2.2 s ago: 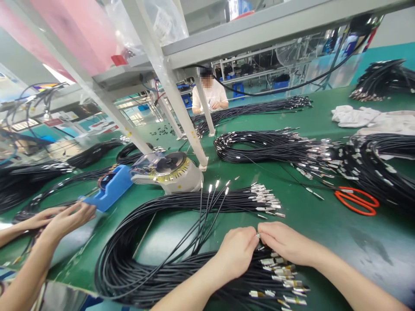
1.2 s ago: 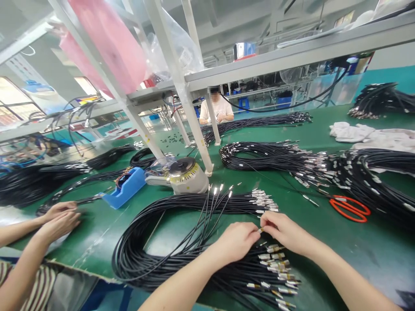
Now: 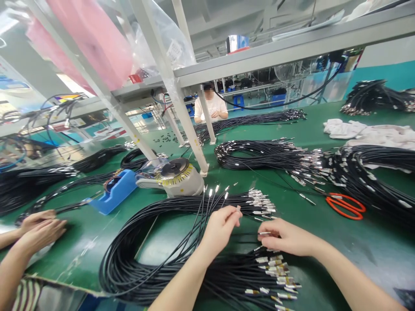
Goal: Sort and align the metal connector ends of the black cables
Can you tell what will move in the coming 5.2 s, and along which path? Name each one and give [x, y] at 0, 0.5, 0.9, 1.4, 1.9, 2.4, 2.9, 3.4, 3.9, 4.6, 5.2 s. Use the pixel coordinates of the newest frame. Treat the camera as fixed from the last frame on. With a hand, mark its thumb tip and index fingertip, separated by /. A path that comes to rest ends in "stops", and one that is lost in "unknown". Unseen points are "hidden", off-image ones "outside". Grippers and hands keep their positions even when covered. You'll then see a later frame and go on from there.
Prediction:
black cable with metal connectors: [246, 234] [246, 230] [246, 236] [247, 245] [245, 242] [245, 241] [197, 221] hidden hidden hidden hidden
black cable with metal connectors: hidden hidden hidden hidden hidden hidden [250, 253] [253, 239] [254, 233] [257, 233] [259, 237]
left hand: [238, 212]/[239, 225] [233, 214]/[231, 198] [213, 189]/[216, 191] [251, 243]/[250, 249] [250, 239]/[250, 253] [250, 238]/[252, 251] [200, 206]/[204, 211] [244, 234]/[245, 223] [261, 232]/[263, 244] [264, 234]/[265, 242] [267, 240]/[262, 244]
right hand: [261, 237]/[266, 245] [260, 232]/[265, 243] [270, 241]/[263, 248] [258, 231]/[260, 239] [256, 232]/[265, 244] [255, 232]/[263, 245] [267, 252]/[264, 255] [263, 237]/[259, 239] [264, 224]/[268, 238] [265, 228]/[276, 240] [265, 232]/[278, 242]

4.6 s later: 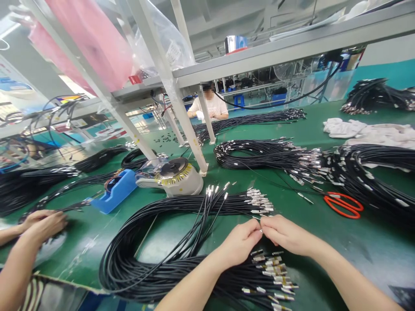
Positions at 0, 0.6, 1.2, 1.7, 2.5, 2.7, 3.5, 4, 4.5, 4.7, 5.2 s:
black cable with metal connectors: [254, 232] [256, 236] [227, 224] [212, 221] hidden hidden hidden hidden hidden hidden hidden
black cable with metal connectors: hidden hidden hidden [249, 255] [240, 240] [242, 241] [243, 243] [242, 245] [205, 221] [180, 222] hidden
black cable with metal connectors: hidden hidden hidden hidden hidden hidden hidden hidden [245, 247] [244, 246] [253, 237]
left hand: [261, 232]/[262, 240] [264, 239]/[260, 242] [229, 223]/[233, 228] [220, 218]/[217, 224] [245, 237]/[244, 249] [246, 235]/[244, 247] [247, 237]/[246, 250] [246, 239]/[246, 251] [213, 205]/[216, 214] [181, 189]/[184, 189] [258, 234]/[258, 239]
right hand: [262, 226]/[273, 238] [262, 230]/[274, 240] [262, 246]/[259, 247] [260, 247]/[256, 252] [251, 229]/[254, 237] [253, 231]/[262, 244] [250, 237]/[260, 251] [248, 238]/[257, 253] [262, 246]/[254, 238] [264, 248]/[254, 237] [269, 227]/[260, 222]

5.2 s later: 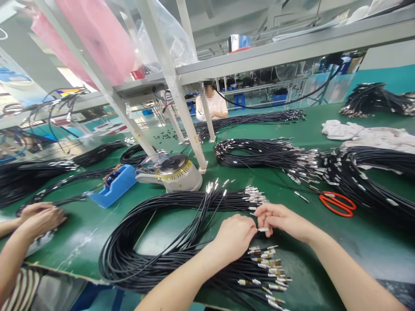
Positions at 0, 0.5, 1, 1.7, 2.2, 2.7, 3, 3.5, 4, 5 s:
black cable with metal connectors: [250, 232] [205, 203] hidden hidden hidden hidden hidden hidden hidden hidden
black cable with metal connectors: hidden [244, 248] [242, 241] [242, 243] [244, 240] [246, 241] [211, 224] hidden hidden hidden
black cable with metal connectors: hidden hidden hidden hidden hidden hidden [248, 250] [249, 240] [259, 238] [206, 204]
left hand: [255, 229]/[255, 233] [209, 185]/[210, 183] [239, 236]/[239, 242] [246, 241]/[245, 249] [247, 237]/[245, 249] [249, 236]/[248, 249] [213, 208]/[214, 217] [239, 225]/[240, 220] [263, 235]/[259, 247] [214, 190]/[215, 198]
right hand: [266, 222]/[257, 218] [261, 249]/[257, 249] [258, 238]/[255, 240] [252, 232]/[256, 241] [255, 238]/[263, 249] [256, 240]/[262, 250] [265, 250]/[264, 257] [269, 241]/[271, 246] [273, 236]/[277, 248] [268, 256]/[264, 253]

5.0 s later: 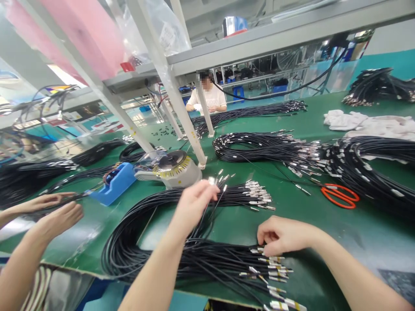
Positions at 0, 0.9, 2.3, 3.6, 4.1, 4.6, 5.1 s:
black cable with metal connectors: [250, 246] [196, 196] hidden hidden hidden hidden hidden
black cable with metal connectors: hidden hidden [259, 222] [244, 222] [246, 225] [247, 225] hidden
left hand: [212, 186]/[213, 194] [200, 186]/[200, 180] [244, 201]/[245, 213] [247, 219]/[247, 226] [251, 221]/[250, 230] [252, 222]/[252, 231] unknown
right hand: [269, 250]/[264, 247] [285, 239]/[278, 243] [263, 225]/[265, 231] [256, 219]/[260, 227] [256, 220]/[263, 229] [256, 222]/[262, 231] [281, 243]/[275, 245]

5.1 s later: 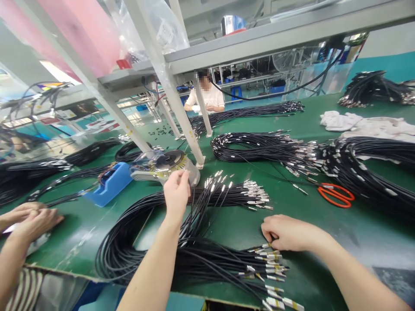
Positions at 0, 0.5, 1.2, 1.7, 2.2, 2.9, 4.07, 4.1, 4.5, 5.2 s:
black cable with metal connectors: [257, 247] [256, 233] [253, 233] [251, 231] [252, 230] [193, 203] hidden hidden hidden hidden
black cable with metal connectors: hidden hidden hidden hidden hidden [247, 250] [242, 240] [242, 240] [243, 238] [244, 234]
right hand: [280, 243]/[274, 245] [266, 227]/[265, 227] [264, 231]/[272, 236] [259, 226]/[266, 237] [261, 228]/[269, 237] [263, 243]/[261, 247] [251, 229]/[255, 238] [251, 229]/[256, 239] [250, 230]/[257, 243] [252, 233]/[259, 245]

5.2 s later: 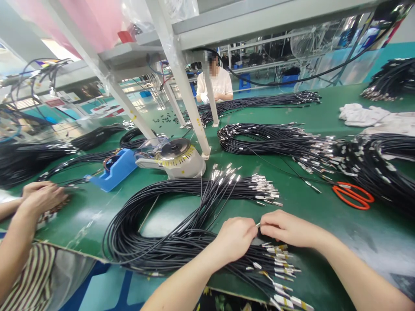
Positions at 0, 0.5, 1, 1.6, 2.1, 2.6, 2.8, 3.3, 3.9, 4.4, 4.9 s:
black cable with metal connectors: [252, 230] [181, 201] hidden hidden hidden hidden hidden hidden hidden hidden hidden
black cable with metal connectors: hidden [254, 245] [259, 239] [260, 216] [260, 221] [257, 219] [256, 220] [258, 225] [211, 187] hidden hidden
black cable with metal connectors: hidden hidden hidden hidden hidden hidden hidden hidden [257, 235] [259, 225] [260, 220]
left hand: [253, 226]/[253, 240] [177, 169]/[181, 171] [247, 236]/[244, 242] [263, 214]/[261, 225] [265, 219]/[261, 229] [262, 217]/[260, 228] [262, 217]/[259, 229] [262, 222]/[259, 235] [218, 172]/[223, 179] [259, 220]/[262, 218] [264, 219]/[263, 231]
right hand: [261, 230]/[268, 242] [273, 247]/[271, 253] [279, 231]/[276, 237] [273, 215]/[277, 229] [273, 225]/[281, 234] [265, 219]/[272, 231] [266, 214]/[271, 230] [267, 223]/[277, 234] [276, 233]/[274, 231] [276, 220]/[279, 224] [272, 222]/[276, 232]

